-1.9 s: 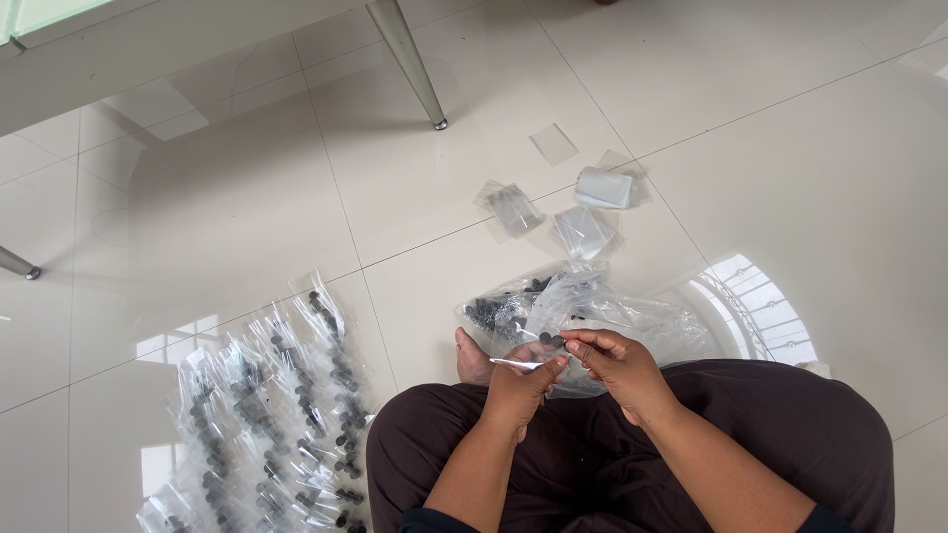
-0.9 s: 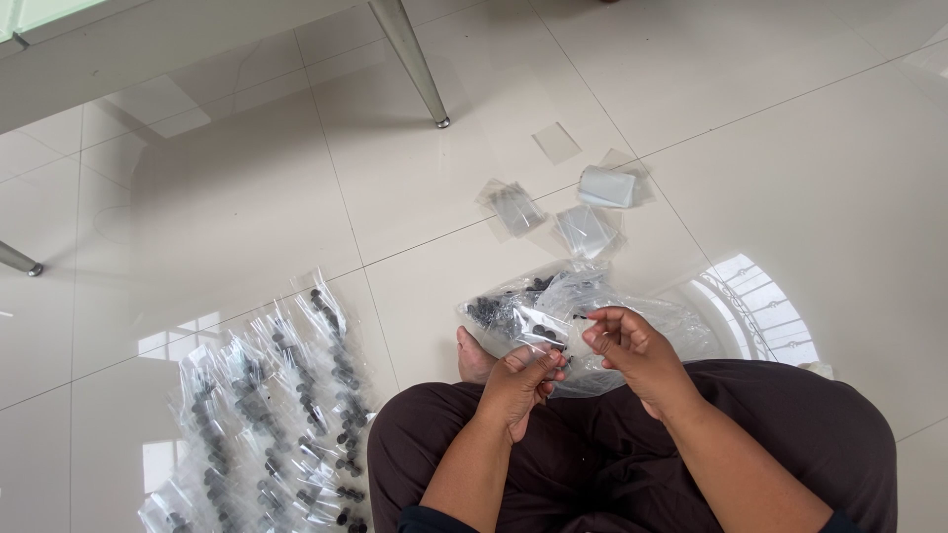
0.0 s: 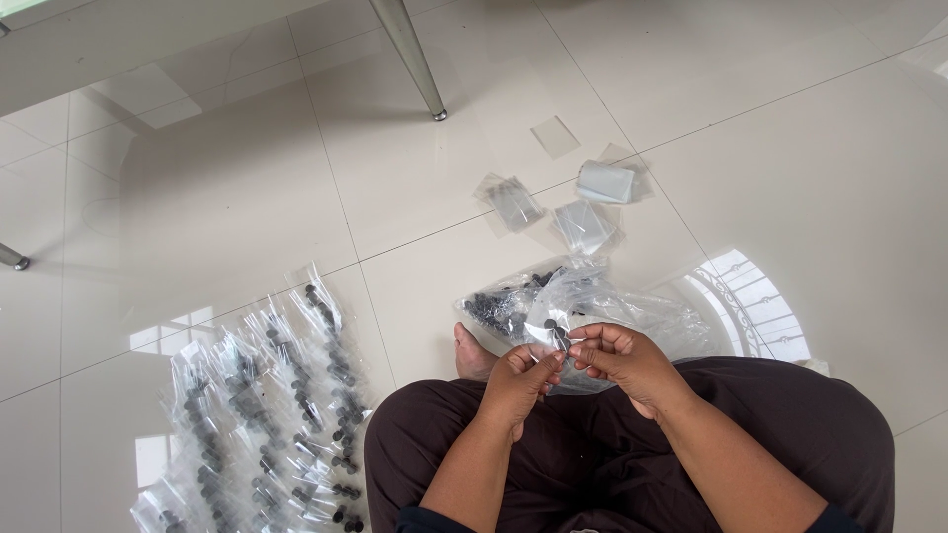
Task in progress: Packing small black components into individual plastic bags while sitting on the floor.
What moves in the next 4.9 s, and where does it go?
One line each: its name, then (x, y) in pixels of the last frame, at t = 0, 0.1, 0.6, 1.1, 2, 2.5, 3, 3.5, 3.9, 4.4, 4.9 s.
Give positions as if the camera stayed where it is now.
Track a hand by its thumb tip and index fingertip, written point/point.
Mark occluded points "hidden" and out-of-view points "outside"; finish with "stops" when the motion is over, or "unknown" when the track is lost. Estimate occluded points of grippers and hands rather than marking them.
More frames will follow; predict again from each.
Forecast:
small clear bag with black discs: (551, 335) (550, 335) (547, 340) (547, 339) (551, 340) (553, 350) (545, 348) (552, 353) (546, 361) (545, 329) (540, 339)
left hand: (559, 360)/(558, 359) (562, 360)/(559, 358) (559, 364)/(558, 360) (560, 366)/(561, 362) (561, 362)/(555, 366) (570, 374)/(564, 363) (561, 372)/(560, 368) (543, 357)/(551, 352) (533, 341)/(534, 342) (549, 355)/(532, 327) (554, 357)/(538, 330)
right hand: (577, 355)/(570, 337) (576, 356)/(570, 339) (583, 357)/(571, 336) (577, 359)/(571, 347) (572, 370)/(573, 358) (571, 355)/(573, 341) (568, 358)/(566, 344) (573, 367)/(572, 347) (565, 374)/(561, 360) (569, 358)/(567, 340) (562, 363)/(564, 351)

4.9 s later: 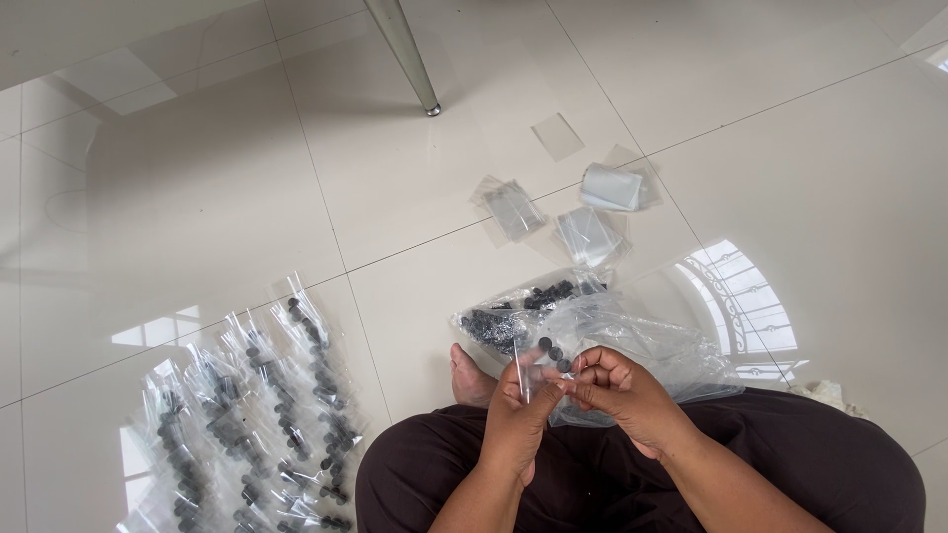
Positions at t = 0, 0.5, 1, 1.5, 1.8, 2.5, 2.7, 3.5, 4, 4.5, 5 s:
small clear bag with black discs: (545, 363) (552, 373) (552, 369) (551, 371) (565, 384) (562, 373) (562, 377) stops
left hand: (561, 386)/(542, 352) (564, 398)/(558, 368) (566, 393)/(556, 358) (563, 395)/(556, 367) (574, 413)/(578, 400) (549, 375)/(548, 356) (547, 373)/(548, 362) (553, 378)/(549, 363) (562, 391)/(560, 366) (562, 389)/(557, 360) (558, 381)/(559, 364)
right hand: (569, 390)/(571, 376) (588, 386)/(573, 362) (585, 378)/(571, 359) (582, 386)/(571, 358) (594, 365)/(579, 347) (588, 372)/(578, 360) (583, 384)/(574, 369) (581, 381)/(569, 358) (586, 368)/(573, 355) (583, 370)/(576, 351) (576, 370)/(565, 347)

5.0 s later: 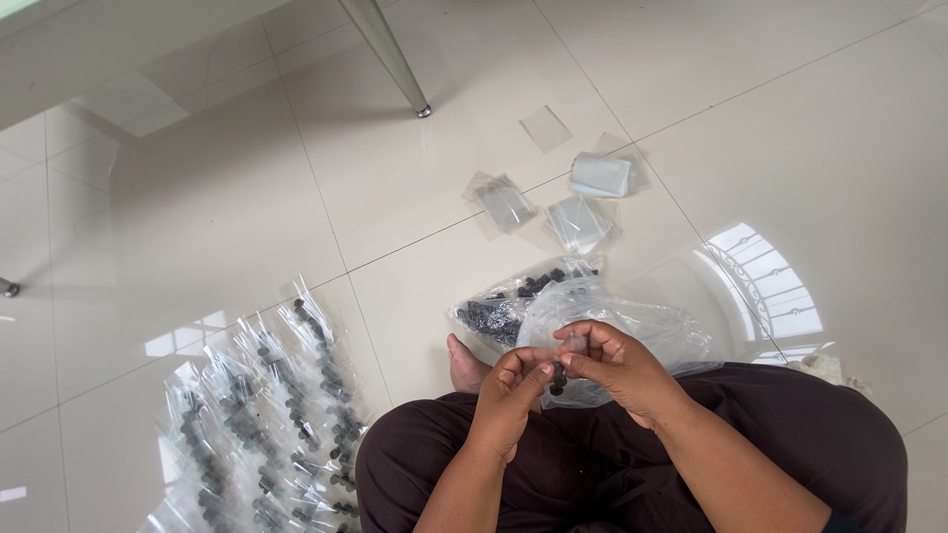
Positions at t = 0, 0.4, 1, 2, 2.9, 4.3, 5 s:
small clear bag with black discs: (557, 375) (547, 374) (546, 381) (551, 401) hidden hidden hidden
left hand: (550, 373)/(550, 356) (528, 358)/(530, 353) (532, 361)/(537, 360) (545, 383)/(539, 371) unknown
right hand: (566, 361)/(556, 339) (566, 368)/(552, 345) (562, 381)/(550, 355) (567, 386)/(557, 368) (623, 334)/(613, 313) (764, 329)/(740, 306) (620, 240)/(620, 240)

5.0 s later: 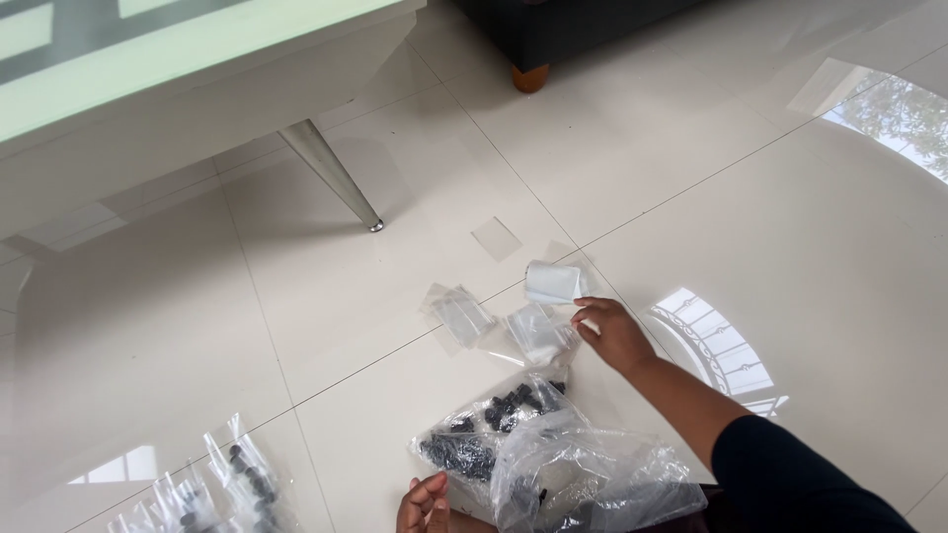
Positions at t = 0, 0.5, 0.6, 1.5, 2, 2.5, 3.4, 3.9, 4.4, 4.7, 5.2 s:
small empty clear plastic bag: (563, 315) (603, 332) (603, 333) (571, 484) (529, 519) (531, 521) (514, 527) outside (533, 532) (535, 519) outside
left hand: (442, 502)/(440, 484) (422, 500)/(422, 479) (424, 499)/(423, 479) (562, 516)/(560, 488) (508, 491)/(522, 524) (511, 495)/(521, 499) (483, 525)/(493, 471) (497, 525)/(511, 471) (491, 514)/(491, 464) (489, 524)/(483, 463) (491, 521)/(482, 466)
right hand: (579, 328)/(578, 327) (614, 323)/(617, 307) (612, 322)/(620, 319) (595, 457)/(574, 432) (591, 527)/(567, 507) outside/(536, 516) outside/(529, 527) outside outside outside outside/(506, 517)

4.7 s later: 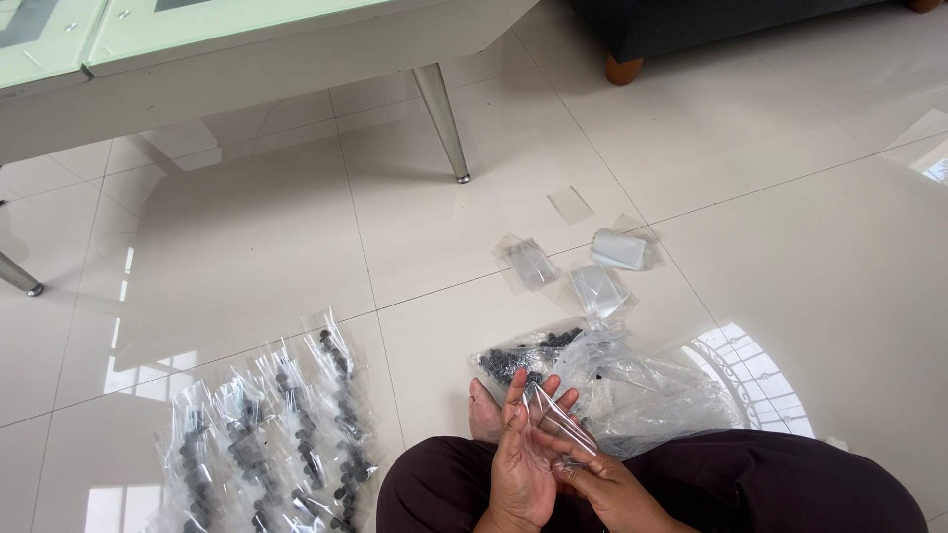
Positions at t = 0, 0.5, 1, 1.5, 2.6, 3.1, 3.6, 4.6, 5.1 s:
small empty clear plastic bag: (557, 425) (556, 437) (540, 438) (507, 427) (472, 409) (469, 402) (470, 404) (485, 413) (486, 416)
left hand: (521, 410)/(522, 371) (524, 405)/(522, 371) (508, 405)/(509, 400) (460, 399)/(474, 393) (430, 385)/(442, 376) (430, 379)/(442, 370) (431, 379)/(443, 373) (456, 383)/(467, 375) (452, 385)/(464, 376)
right hand: (561, 473)/(537, 448) (546, 460)/(533, 417) (545, 468)/(528, 436) (593, 453)/(569, 432) (499, 483)/(498, 467) unknown

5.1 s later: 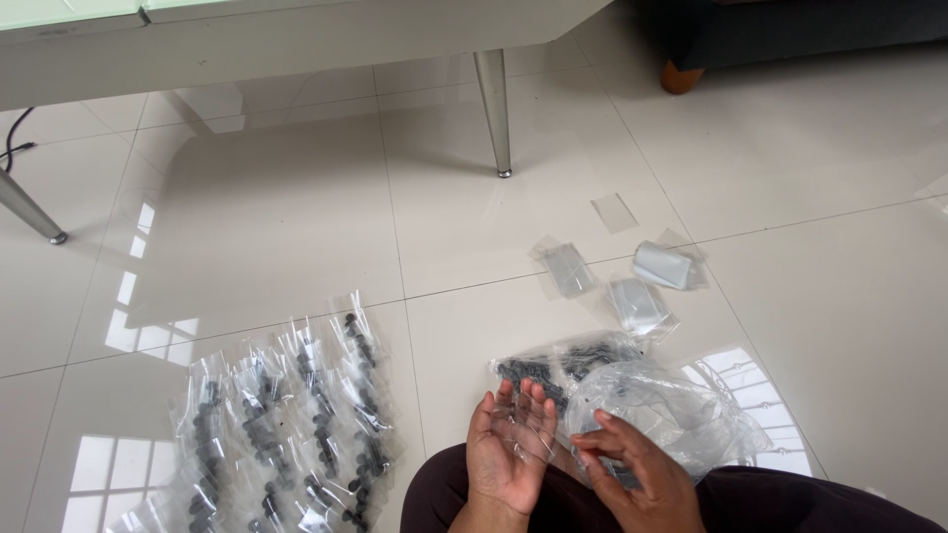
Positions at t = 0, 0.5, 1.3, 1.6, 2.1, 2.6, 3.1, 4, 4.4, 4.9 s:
small empty clear plastic bag: (523, 432) (517, 425) (519, 430) (526, 432) (580, 483) (584, 482) (577, 484) (579, 480) (554, 433) (556, 436)
small black components: hidden hidden hidden hidden (629, 434) (621, 445) (619, 438) (607, 429) (594, 488) (583, 463)
left hand: (489, 396)/(503, 388) (485, 388)/(497, 382) (482, 390)/(494, 381) (492, 389)/(507, 384) (604, 441)/(605, 428) (610, 447)/(606, 449) (598, 443)/(601, 448) (589, 423)/(602, 423) (504, 383)/(537, 377) (512, 390)/(542, 383)
right hand: (586, 471)/(602, 416) (627, 448)/(614, 413) (622, 444)/(615, 426) (613, 448)/(617, 439) (634, 460)/(634, 430) (626, 468)/(611, 430) (624, 453)/(614, 429) (612, 450)/(605, 418) (608, 519)/(590, 483) (596, 474)/(587, 447)

